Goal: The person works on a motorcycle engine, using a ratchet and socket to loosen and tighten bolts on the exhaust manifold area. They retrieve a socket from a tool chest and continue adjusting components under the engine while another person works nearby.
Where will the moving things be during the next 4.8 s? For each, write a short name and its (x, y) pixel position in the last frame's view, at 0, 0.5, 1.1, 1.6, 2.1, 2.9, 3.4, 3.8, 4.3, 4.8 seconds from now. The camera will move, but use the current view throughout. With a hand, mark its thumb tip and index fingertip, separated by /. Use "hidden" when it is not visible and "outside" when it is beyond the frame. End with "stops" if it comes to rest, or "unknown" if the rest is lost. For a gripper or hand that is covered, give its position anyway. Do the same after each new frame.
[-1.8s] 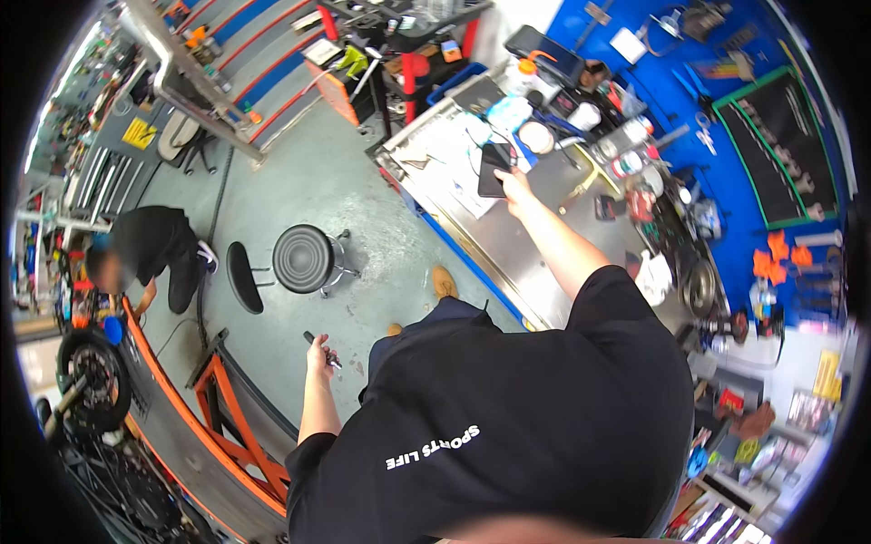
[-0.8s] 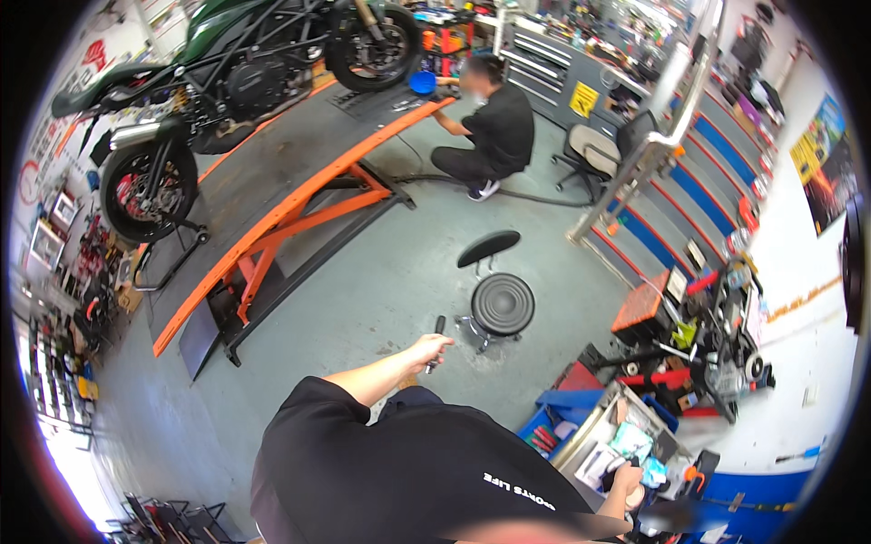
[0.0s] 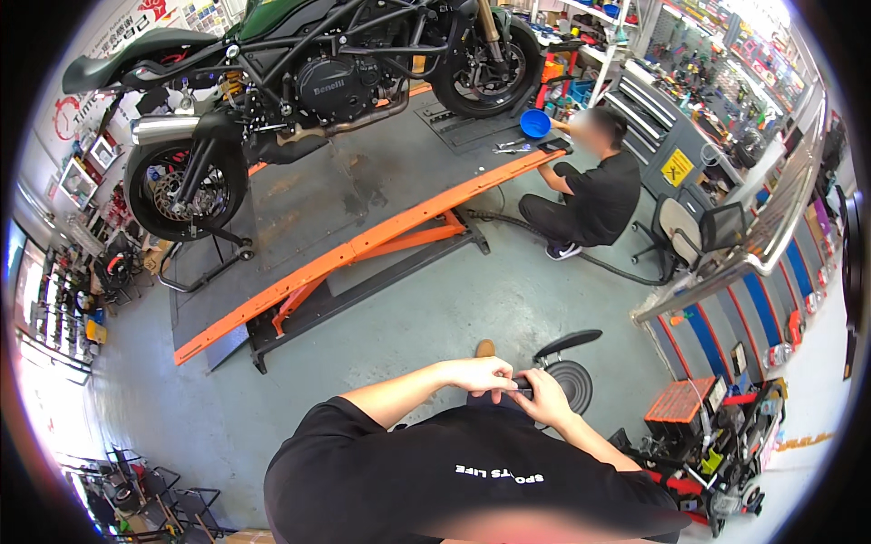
black-handled ratchet with socket: (514, 385) (482, 245) (462, 175) (446, 154) (429, 139) (420, 85) (410, 66) (407, 57) (389, 54) hidden
left hand: (514, 386)/(502, 390) (471, 222)/(472, 226) (447, 156)/(448, 169) (426, 142)/(426, 143) (405, 134)/(403, 137) (402, 181)/(403, 183) (406, 201)/(407, 203) (408, 192)/(407, 196) (408, 202)/(408, 206) (395, 214)/(395, 218)
right hand: (514, 396)/(522, 378) (490, 255)/(504, 260) (464, 184)/(471, 195) (450, 160)/(450, 171) (434, 140)/(440, 148) (423, 92)/(422, 96) (415, 75)/(414, 78) (412, 69)/(411, 62) (394, 66)/(392, 62) (402, 56)/(402, 46)

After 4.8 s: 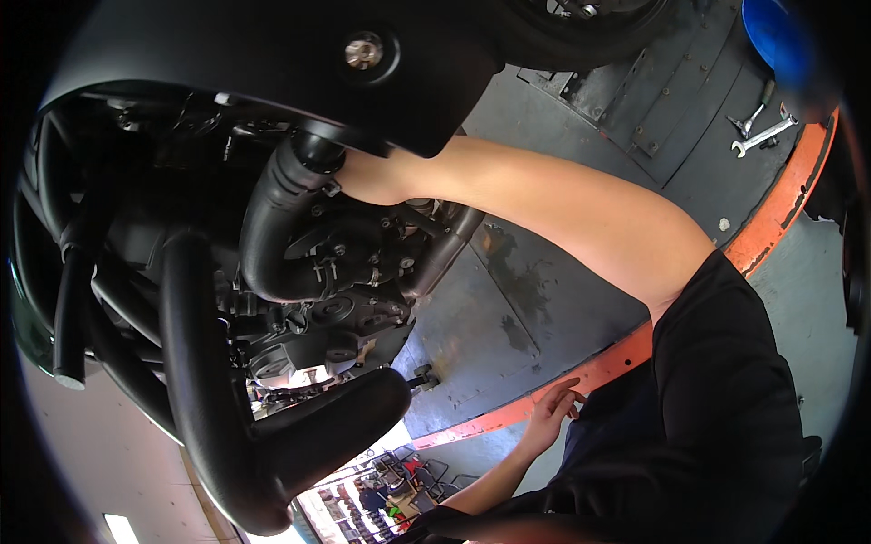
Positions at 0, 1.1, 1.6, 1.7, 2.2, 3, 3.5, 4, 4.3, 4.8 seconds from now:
black-handled ratchet with socket: hidden hidden (370, 129) (338, 134) (672, 311) hidden hidden hidden hidden hidden
left hand: (573, 395)/(579, 381) (573, 392)/(580, 376) (595, 377)/(602, 357) (594, 378)/(602, 358) (606, 319)/(585, 275) unknown
right hand: (320, 153)/(286, 138) (331, 161)/(308, 135) (417, 145)/(398, 118) (441, 155)/(435, 127) (682, 342)/(681, 334) unknown

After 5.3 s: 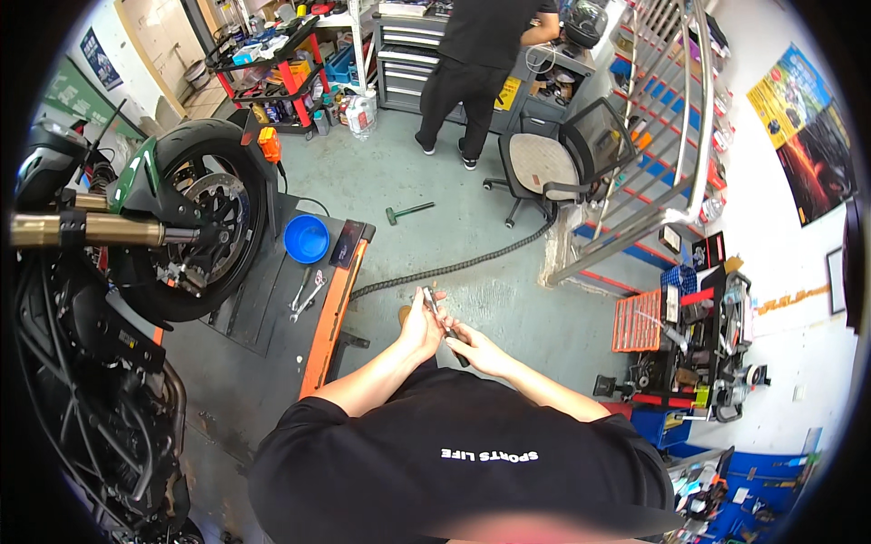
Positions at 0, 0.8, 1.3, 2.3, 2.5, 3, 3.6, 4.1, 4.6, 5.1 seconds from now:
black-handled ratchet with socket: (446, 328) (480, 237) (552, 219) (543, 146) (532, 115) (483, 98) (460, 74) (417, 76) (386, 62) (395, 54)
left hand: (419, 288)/(447, 296) (494, 217)/(495, 234) (563, 216)/(555, 221) (550, 140)/(545, 147) (537, 110)/(534, 116) (485, 94)/(485, 100) (462, 69)/(462, 74) (417, 73)/(419, 77) (395, 59)/(387, 66) (402, 49)/(403, 54)
right hand: (448, 337)/(442, 331) (536, 289)/(537, 292) (576, 250)/(576, 253) (574, 183)/(572, 188) (566, 164)/(563, 170) (504, 105)/(504, 110) (468, 69)/(469, 72) (469, 75)/(470, 78) (436, 64)/(438, 68) (390, 50)/(395, 56)

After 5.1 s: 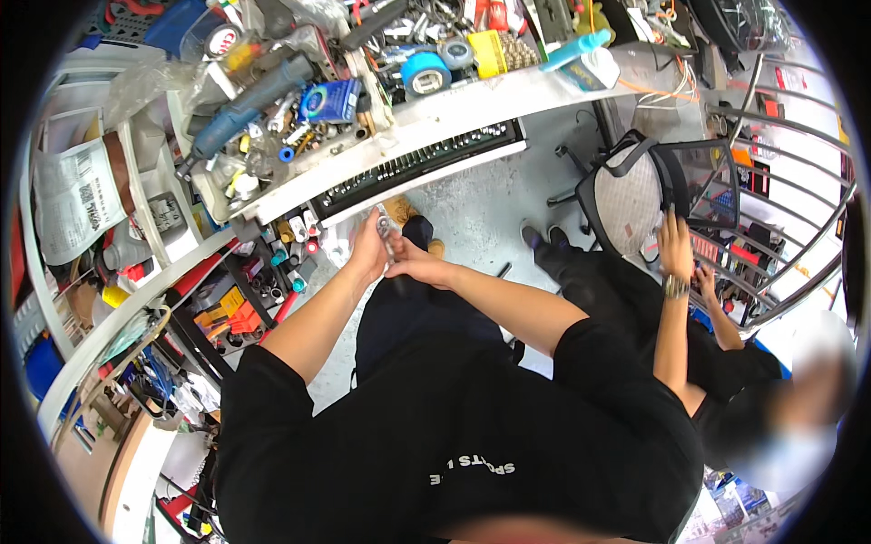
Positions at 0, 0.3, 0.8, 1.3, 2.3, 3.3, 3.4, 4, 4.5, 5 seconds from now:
black-handled ratchet with socket: (389, 250) (431, 261) (447, 291) (462, 308) (465, 308) (465, 306) (464, 306) (511, 358) (518, 386) (512, 394)
silver combination wrench: hidden hidden hidden (401, 197) (401, 205) (402, 209) (405, 214) (475, 310) (511, 378) (519, 395)
gray tool chest drawer of wrenches: (419, 169) (419, 169) (416, 171) (422, 193) stops
left hand: (374, 207)/(389, 219) (394, 214)/(382, 201) (376, 218)/(375, 210) (393, 256)/(393, 245) (417, 232)/(414, 231) (408, 227)/(406, 221) (405, 236)/(406, 227) (436, 354)/(448, 331) (464, 387)/(473, 376) (528, 395)/(527, 384)
right hand: (386, 270)/(384, 242) (417, 256)/(417, 266) (434, 287)/(436, 296) (450, 305)/(452, 313) (453, 305)/(457, 313) (453, 306)/(457, 312) (453, 304)/(455, 312) (491, 346)/(485, 324) (502, 379)/(498, 374) (507, 387)/(500, 390)

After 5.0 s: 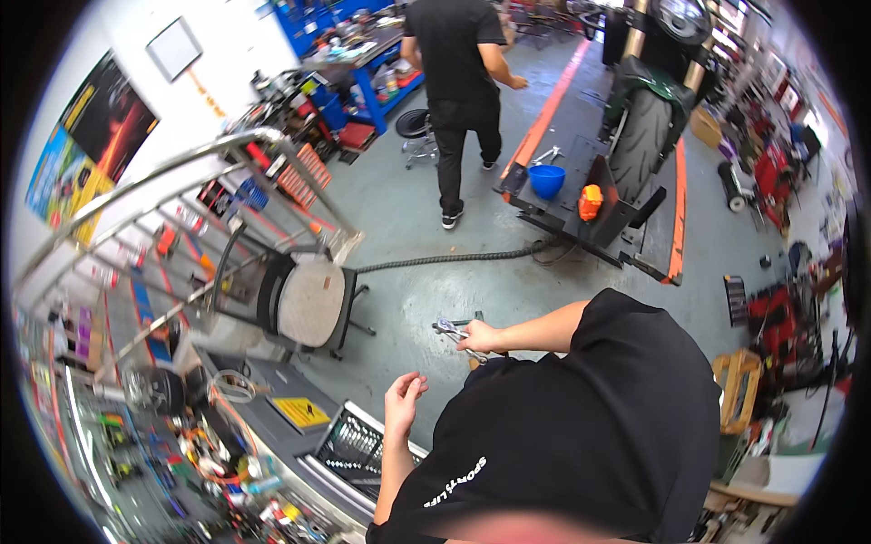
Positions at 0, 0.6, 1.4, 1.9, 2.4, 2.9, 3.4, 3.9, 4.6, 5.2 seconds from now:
black-handled ratchet with socket: (463, 333) (542, 346) (496, 331) (390, 103) (402, 225) (434, 160) (460, 123) (469, 116) (524, 99) (540, 72)
silver combination wrench: (455, 333) (539, 347) (496, 334) (375, 100) (393, 226) (427, 159) (443, 114) (463, 104) (527, 94) (545, 71)
left hand: (417, 379)/(419, 374) (437, 336)/(437, 333) (401, 361)/(406, 362) (383, 367)/(390, 368) (378, 243)/(387, 246) (427, 158)/(432, 162) (448, 115)/(450, 120) (470, 102)/(472, 112) (534, 91)/(534, 102) (549, 69)/(553, 77)
right hand: (458, 347)/(467, 347) (541, 357)/(547, 356) (499, 339)/(505, 337) (373, 100)/(375, 106) (391, 227)/(392, 234) (427, 159)/(426, 167) (456, 116)/(452, 121) (464, 113)/(465, 114) (523, 103)/(520, 107) (543, 75)/(540, 81)

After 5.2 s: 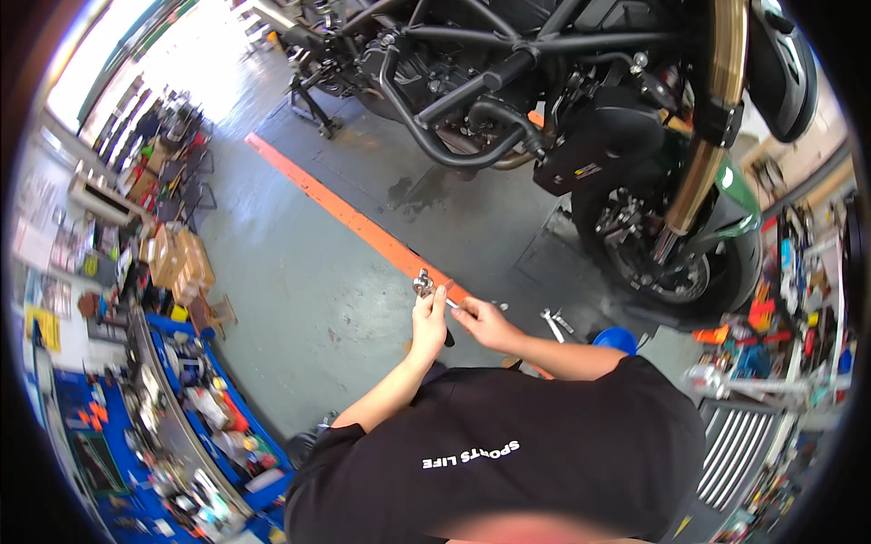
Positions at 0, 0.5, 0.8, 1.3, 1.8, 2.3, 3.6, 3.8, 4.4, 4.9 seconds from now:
black-handled ratchet with socket: (435, 309) (354, 218) (335, 146) (347, 81) (363, 78) (356, 67) hidden hidden hidden hidden
silver combination wrench: (450, 302) (482, 239) (505, 226) (507, 213) (505, 213) (515, 153) hidden hidden hidden hidden
left hand: (442, 289)/(448, 283) (359, 203)/(376, 188) (338, 134)/(357, 114) (358, 80)/(377, 72) (373, 74)/(397, 65) (356, 83)/(369, 65) (358, 81)/(376, 64) stops
right hand: (456, 310)/(465, 319) (485, 248)/(474, 254) (506, 236)/(493, 238) (503, 224)/(490, 221) (496, 222)/(491, 216) (511, 159)/(509, 153) (540, 96)/(561, 84) (564, 102)/(583, 91) (574, 129)/(575, 96) (573, 127)/(572, 92)

